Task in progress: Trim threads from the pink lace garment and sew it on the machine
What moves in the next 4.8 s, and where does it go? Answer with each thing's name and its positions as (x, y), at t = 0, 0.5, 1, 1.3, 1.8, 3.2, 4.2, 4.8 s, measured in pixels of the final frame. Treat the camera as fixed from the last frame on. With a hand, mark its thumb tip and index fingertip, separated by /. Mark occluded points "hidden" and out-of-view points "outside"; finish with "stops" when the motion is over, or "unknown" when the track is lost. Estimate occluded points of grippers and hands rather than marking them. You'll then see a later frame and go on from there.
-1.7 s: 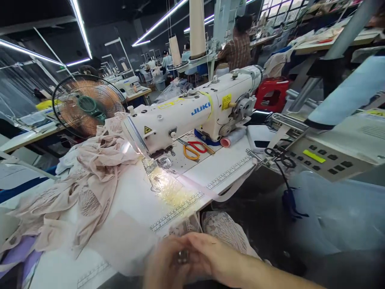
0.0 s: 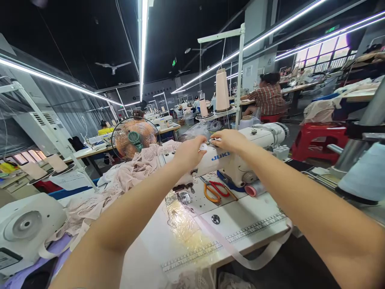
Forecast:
silver bobbin: (203, 147) (212, 137) hidden hidden hidden hidden hidden (209, 140)
left hand: (203, 152)/(206, 143) (212, 139)/(213, 134) (217, 139)/(215, 136) (216, 138)/(212, 138) (220, 141)/(216, 140) (204, 145)/(203, 148) stops
right hand: (212, 142)/(211, 140) (222, 124)/(222, 121) (223, 125)/(225, 122) (224, 125)/(225, 122) (224, 125)/(226, 122) (225, 138)/(227, 140) (211, 140)/(212, 141) (215, 140)/(219, 138)

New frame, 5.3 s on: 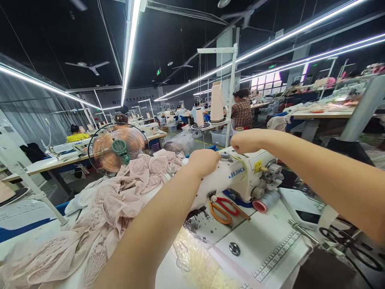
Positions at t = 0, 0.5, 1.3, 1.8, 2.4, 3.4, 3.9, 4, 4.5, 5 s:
right hand: (225, 152)/(233, 154) (232, 155)/(231, 155) (236, 157)/(232, 158) (234, 154)/(236, 155) (223, 153)/(224, 149) (228, 158)/(222, 155) (226, 160)/(226, 159) (230, 158)/(234, 158) (235, 155)/(238, 156) (233, 149)/(230, 150)

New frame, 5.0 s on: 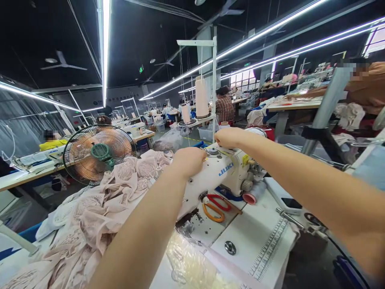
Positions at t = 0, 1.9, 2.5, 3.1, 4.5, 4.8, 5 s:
red and orange scissors: (215, 207) (214, 200) (266, 213) (230, 187) (252, 217) stops
left hand: (201, 160)/(202, 164) (200, 147)/(199, 152) (200, 149)/(198, 152) (201, 150)/(200, 154) unknown
right hand: (220, 144)/(218, 146) (214, 207)/(217, 204) (253, 202)/(242, 218) (227, 160)/(219, 183) outside/(238, 282) unknown

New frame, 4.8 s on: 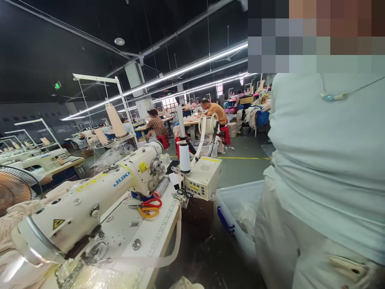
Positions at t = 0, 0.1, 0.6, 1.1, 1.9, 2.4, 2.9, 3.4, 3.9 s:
dark metal bobbin case: (137, 244) (137, 244) (137, 244) (137, 244) (141, 248) (154, 272) outside outside outside
bobbin wound with white thread: hidden hidden hidden outside (164, 280) (158, 268) hidden hidden hidden

